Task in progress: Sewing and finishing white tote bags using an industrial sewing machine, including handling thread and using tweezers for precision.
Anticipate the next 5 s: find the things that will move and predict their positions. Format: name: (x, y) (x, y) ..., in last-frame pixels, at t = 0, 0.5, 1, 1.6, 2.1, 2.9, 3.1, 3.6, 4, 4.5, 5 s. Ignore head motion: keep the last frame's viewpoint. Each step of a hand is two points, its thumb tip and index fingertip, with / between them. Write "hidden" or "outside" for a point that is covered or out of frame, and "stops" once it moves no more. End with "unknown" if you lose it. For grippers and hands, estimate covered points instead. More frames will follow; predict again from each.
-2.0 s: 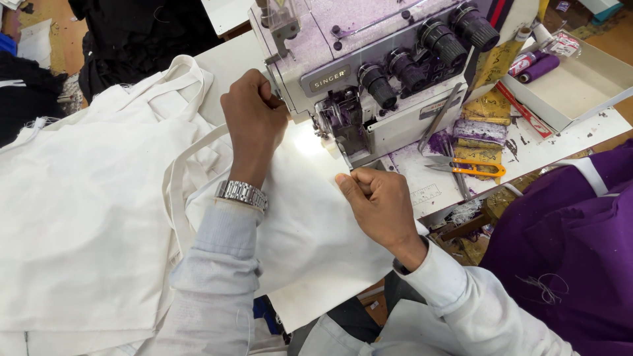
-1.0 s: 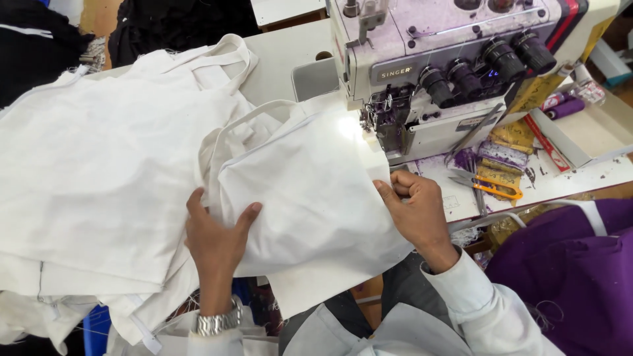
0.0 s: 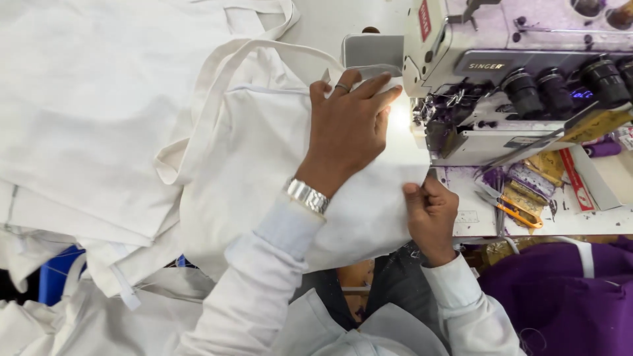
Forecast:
white tote bag with zipper: (287, 173) (284, 175) (283, 170) (285, 162) (266, 201) (306, 221) (309, 223) (312, 231) (320, 237) (306, 237) (306, 212)
left hand: (383, 111)/(396, 91) (380, 115)/(393, 92) (402, 143)/(403, 130) (393, 111)/(400, 96) (361, 174)/(356, 163) (348, 155)/(334, 129) (349, 156)/(338, 137) (346, 154)/(341, 153) (351, 155)/(351, 155) (307, 145)/(303, 149) (343, 99)/(344, 88)
right hand: (405, 184)/(407, 193) (405, 184)/(407, 197) (387, 189)/(383, 200) (372, 171)/(360, 181) (354, 237)/(365, 239) (432, 222)/(428, 217) (434, 180)/(427, 161) (353, 128)/(378, 150) (348, 131)/(378, 153) (329, 154)/(321, 126) (420, 213)/(419, 200)

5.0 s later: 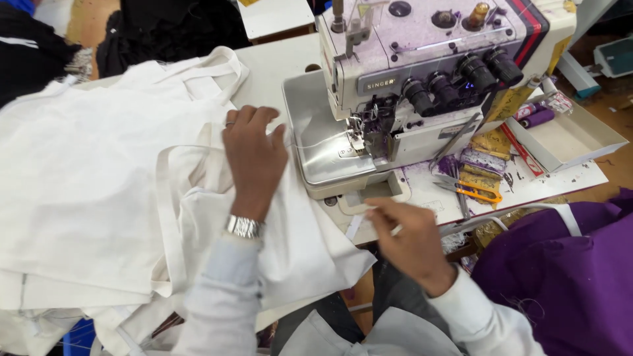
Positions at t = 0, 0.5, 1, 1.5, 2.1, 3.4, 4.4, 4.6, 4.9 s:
white tote bag with zipper: (272, 232) (243, 226) stops
white sewing thread: (318, 142) (333, 124) (335, 127) (357, 149) (368, 157) (367, 164) (358, 186) (370, 183) (376, 190)
left hand: (281, 127)/(278, 118) (328, 142)/(320, 125) (329, 147)/(320, 130) (348, 131)/(334, 124) (341, 132)/(345, 129) (341, 142)/(345, 140) (372, 242)/(377, 234) (374, 242)/(384, 229) (373, 227)/(375, 215)
right hand: (367, 211)/(365, 200) (354, 133)/(361, 118) (354, 123)/(356, 124) (360, 162)/(363, 156) (377, 178)/(382, 165) (376, 192)/(379, 187) (463, 211)/(462, 199) (426, 235)/(421, 189) (380, 223)/(369, 182)

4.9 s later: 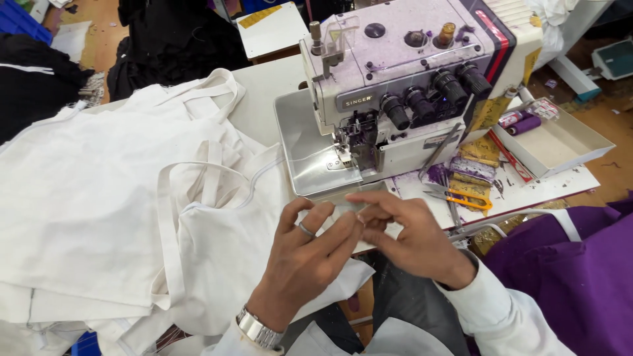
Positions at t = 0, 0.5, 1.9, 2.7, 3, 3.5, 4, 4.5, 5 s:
metal tweezers: (440, 147) (440, 147) (395, 144) (435, 136) (435, 136) (406, 166) (368, 148) (399, 180) (393, 198)
white sewing thread: (357, 203) (359, 183) (326, 129) (322, 139) (322, 141) (336, 157) (320, 131) (317, 163) (324, 165)
left hand: (351, 239)/(353, 227) (351, 204)/(350, 201) (314, 150)/(307, 143) (315, 155)/(309, 147) (317, 154)/(310, 146) (355, 187)/(351, 168) (309, 165)/(293, 145) (304, 164)/(299, 157) (322, 184)/(320, 186)
right hand: (361, 235)/(349, 195) (363, 203)/(361, 194) (349, 136)/(343, 131) (434, 137)/(447, 129) (481, 99)/(481, 109) (395, 159)/(394, 158) (330, 141)/(337, 133) (356, 177)/(360, 176) (366, 204)/(368, 200)

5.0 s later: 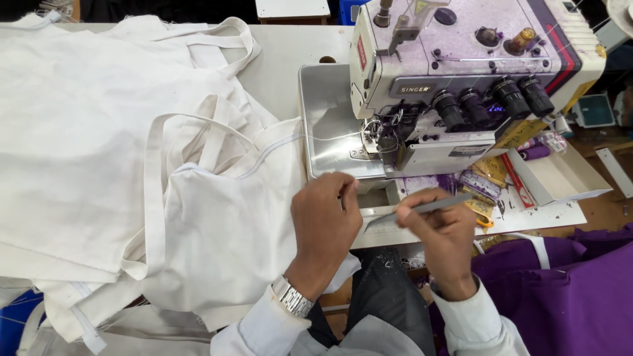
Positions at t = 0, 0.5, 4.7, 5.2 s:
white sewing thread: (364, 163) (363, 143) hidden hidden
left hand: (358, 183)/(354, 185) (356, 151)/(352, 159) unknown

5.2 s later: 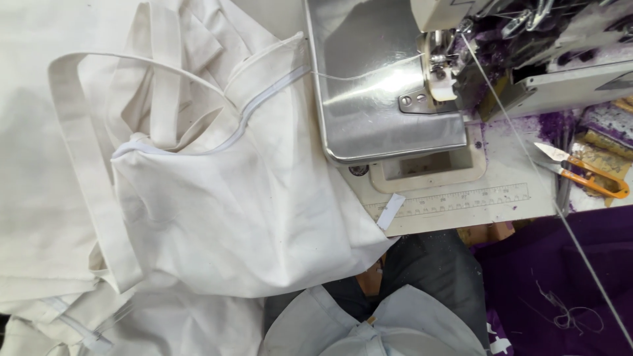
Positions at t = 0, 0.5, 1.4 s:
metal tweezers: hidden (553, 319) (614, 331)

